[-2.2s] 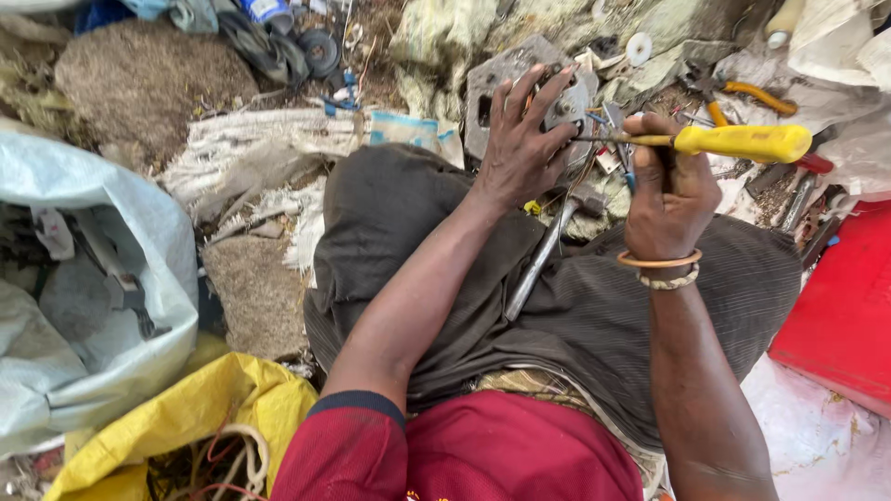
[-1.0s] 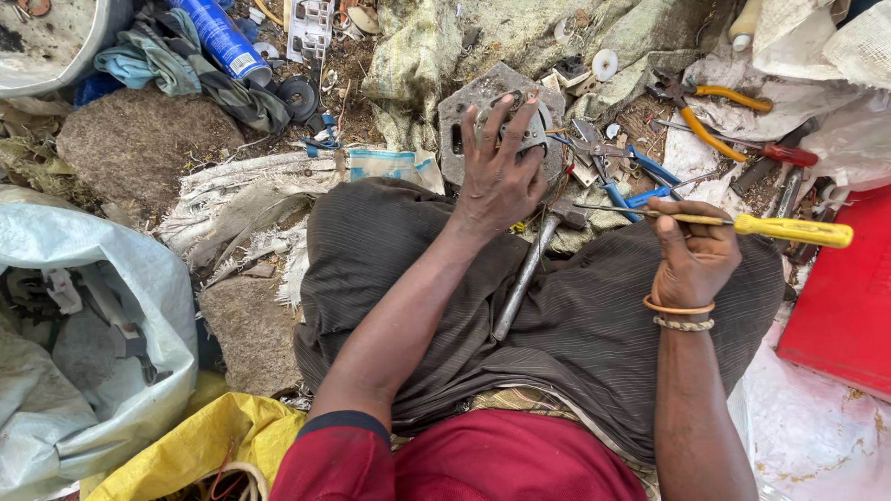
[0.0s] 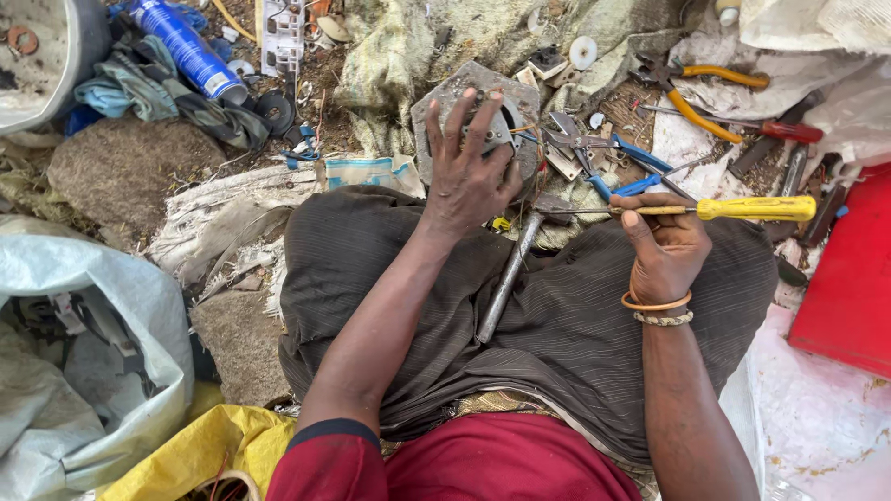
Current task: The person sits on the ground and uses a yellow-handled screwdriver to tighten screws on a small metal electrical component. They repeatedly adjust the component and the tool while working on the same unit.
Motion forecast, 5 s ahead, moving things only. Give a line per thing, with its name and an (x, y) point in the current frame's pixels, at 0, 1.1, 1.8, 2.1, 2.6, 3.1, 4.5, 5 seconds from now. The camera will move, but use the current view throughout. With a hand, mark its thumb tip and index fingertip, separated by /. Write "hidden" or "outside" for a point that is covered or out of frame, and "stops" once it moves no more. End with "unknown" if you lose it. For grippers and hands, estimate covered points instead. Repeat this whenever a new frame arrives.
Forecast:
yellow-handled screwdriver: (689, 210) (687, 213) (683, 216) (680, 214) (676, 212) (674, 213) (653, 264) (623, 202)
left hand: (513, 158)/(495, 166) (511, 160)/(497, 167) (513, 160)/(498, 168) (513, 161)/(498, 168) (517, 159)/(497, 167) (516, 159)/(502, 164) (503, 191)/(520, 106) (502, 171)/(522, 116)
right hand: (626, 212)/(644, 195) (624, 217)/(640, 201) (621, 221)/(638, 204) (618, 219)/(636, 203) (617, 219)/(635, 203) (615, 219)/(631, 202) (677, 256)/(663, 239) (636, 212)/(672, 201)

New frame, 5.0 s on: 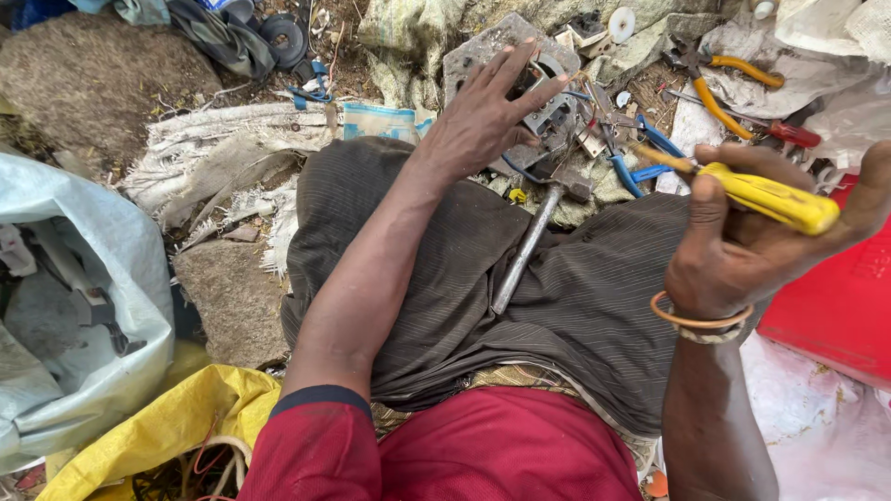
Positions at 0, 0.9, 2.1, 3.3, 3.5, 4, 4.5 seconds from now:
yellow-handled screwdriver: (703, 173) (653, 169) (619, 199) (594, 211) (687, 206) (675, 186) (731, 171)
left hand: (534, 138)/(569, 79) (526, 120)/(569, 138) (531, 130)/(565, 148) (534, 150)/(553, 156) (546, 166)/(558, 161) (559, 165)/(558, 160) (602, 176)/(622, 157)
right hand: (716, 184)/(759, 175) (651, 167)/(728, 173) (614, 248)/(656, 243) (630, 236)/(621, 227) (728, 242)/(752, 237) (714, 220)/(785, 215) (744, 190)/(748, 171)

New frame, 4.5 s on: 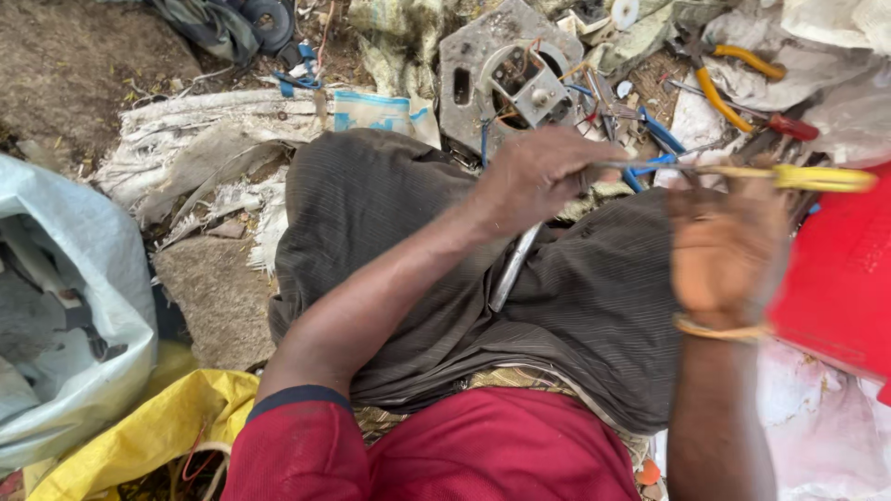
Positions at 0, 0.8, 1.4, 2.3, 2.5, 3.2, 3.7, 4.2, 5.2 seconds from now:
yellow-handled screwdriver: (745, 173) (771, 186) (687, 176) (676, 176) (667, 169) (707, 220) (711, 220) (717, 223) (696, 213)
left hand: (610, 174)/(631, 156) (600, 179)/(623, 168) (535, 124)/(581, 135) (534, 122)/(579, 136) (536, 122)/(576, 139) (556, 120)/(537, 128) (537, 122)/(523, 145) (532, 126)/(512, 144) (541, 129)/(522, 139)
right hand: (756, 192)/(762, 173) (748, 178)/(758, 167) (617, 150)/(640, 150) (594, 152)/(623, 137) (596, 150)/(634, 122) (649, 192)/(671, 199) (660, 203)/(680, 198) (661, 209)/(683, 203) (645, 204)/(660, 196)

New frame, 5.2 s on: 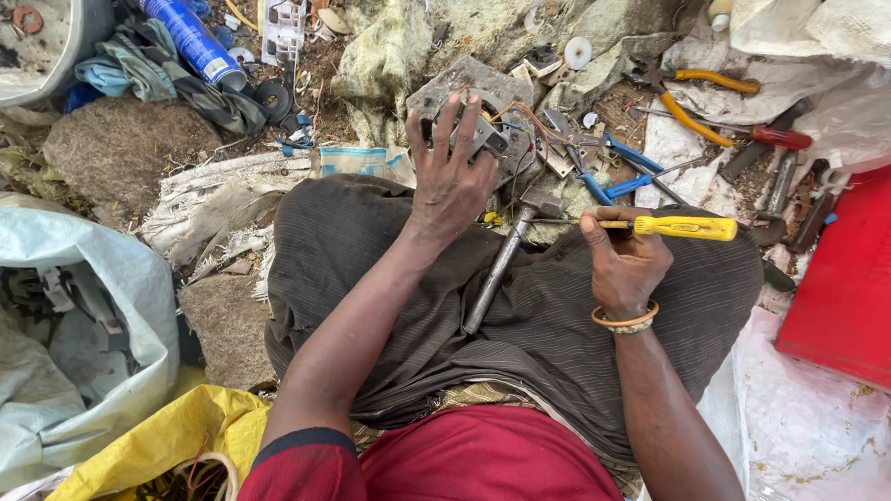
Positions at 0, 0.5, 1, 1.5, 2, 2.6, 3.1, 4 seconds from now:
yellow-handled screwdriver: (638, 224) (633, 227) (631, 224) (625, 223) (618, 223) (620, 230) (618, 231) (604, 213)
small electric motor with hexagonal metal plate: (471, 122) (470, 123) (471, 123) (471, 125) (471, 123) (470, 125) (467, 124) (458, 135)
left hand: (493, 161)/(477, 171) (491, 160)/(477, 171) (490, 162)/(476, 171) (488, 162)/(476, 167) (489, 158)/(477, 160) (487, 158)/(475, 161) (497, 158)/(474, 162) (80, 269)/(51, 271)
right hand: (588, 219)/(602, 210) (588, 220)/(602, 213) (586, 218)/(599, 211) (581, 221)/(595, 212) (578, 222)/(590, 213) (582, 228)/(593, 219) (581, 229)/(591, 221) (562, 220)/(605, 184)

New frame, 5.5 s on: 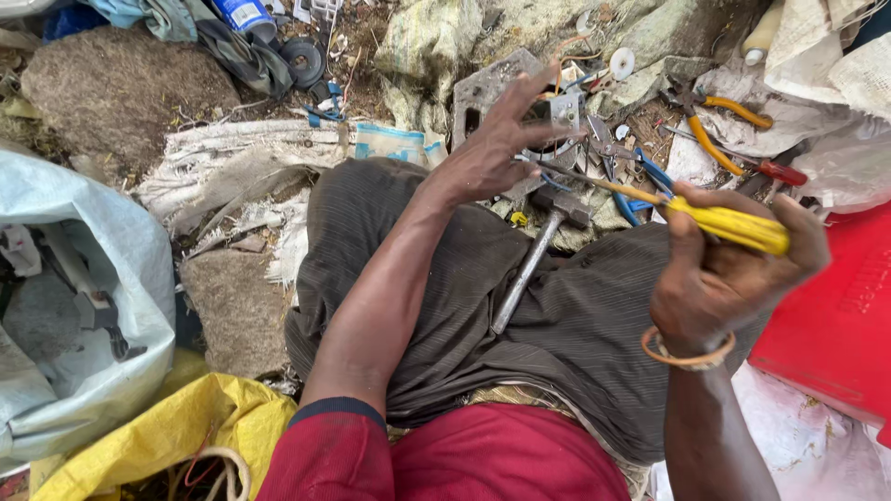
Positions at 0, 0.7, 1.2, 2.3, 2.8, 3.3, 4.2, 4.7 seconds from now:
yellow-handled screwdriver: (670, 205) (640, 164) (624, 160) (626, 170) (605, 183) (629, 170) (641, 160) (646, 151)
left hand: (539, 174)/(578, 134) (522, 174)/(559, 157) (535, 149)/(569, 117) (551, 127)/(576, 109) (551, 168)/(558, 159) (550, 163)/(568, 134) (522, 124)/(561, 117) (526, 127)/(562, 119)
right hand: (680, 208)/(771, 211) (637, 168)/(727, 155) (634, 158)/(707, 146) (658, 186)/(692, 167) (623, 190)/(626, 184) (579, 163)/(594, 153) (580, 153)/(609, 127) (585, 155)/(612, 126)

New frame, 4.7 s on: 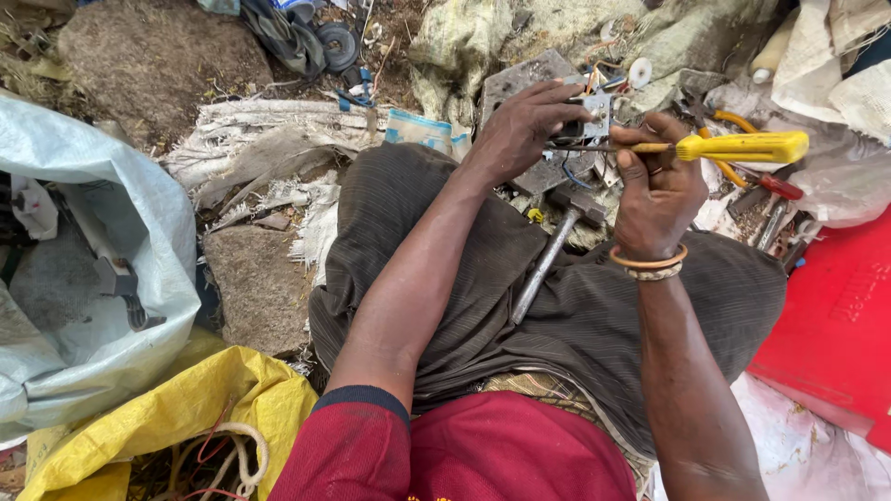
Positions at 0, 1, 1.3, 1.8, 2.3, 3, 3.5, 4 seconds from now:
yellow-handled screwdriver: (679, 147) (686, 154) (697, 155) (698, 153) (632, 166) (686, 155) (682, 166) (679, 154)
left hand: (552, 125)/(589, 119) (560, 131)/(590, 119) (548, 137)/(586, 142) (547, 139)/(585, 146) (550, 135)/(590, 137) (550, 143)/(586, 148) (558, 144)/(592, 134) (560, 144)/(592, 130)
right hand: (619, 149)/(647, 123) (621, 137)/(643, 134) (630, 135)/(649, 134) (624, 137)/(648, 137) (602, 158)/(615, 143) (631, 142)/(649, 136) (618, 147)/(639, 147) (616, 140)/(647, 119)

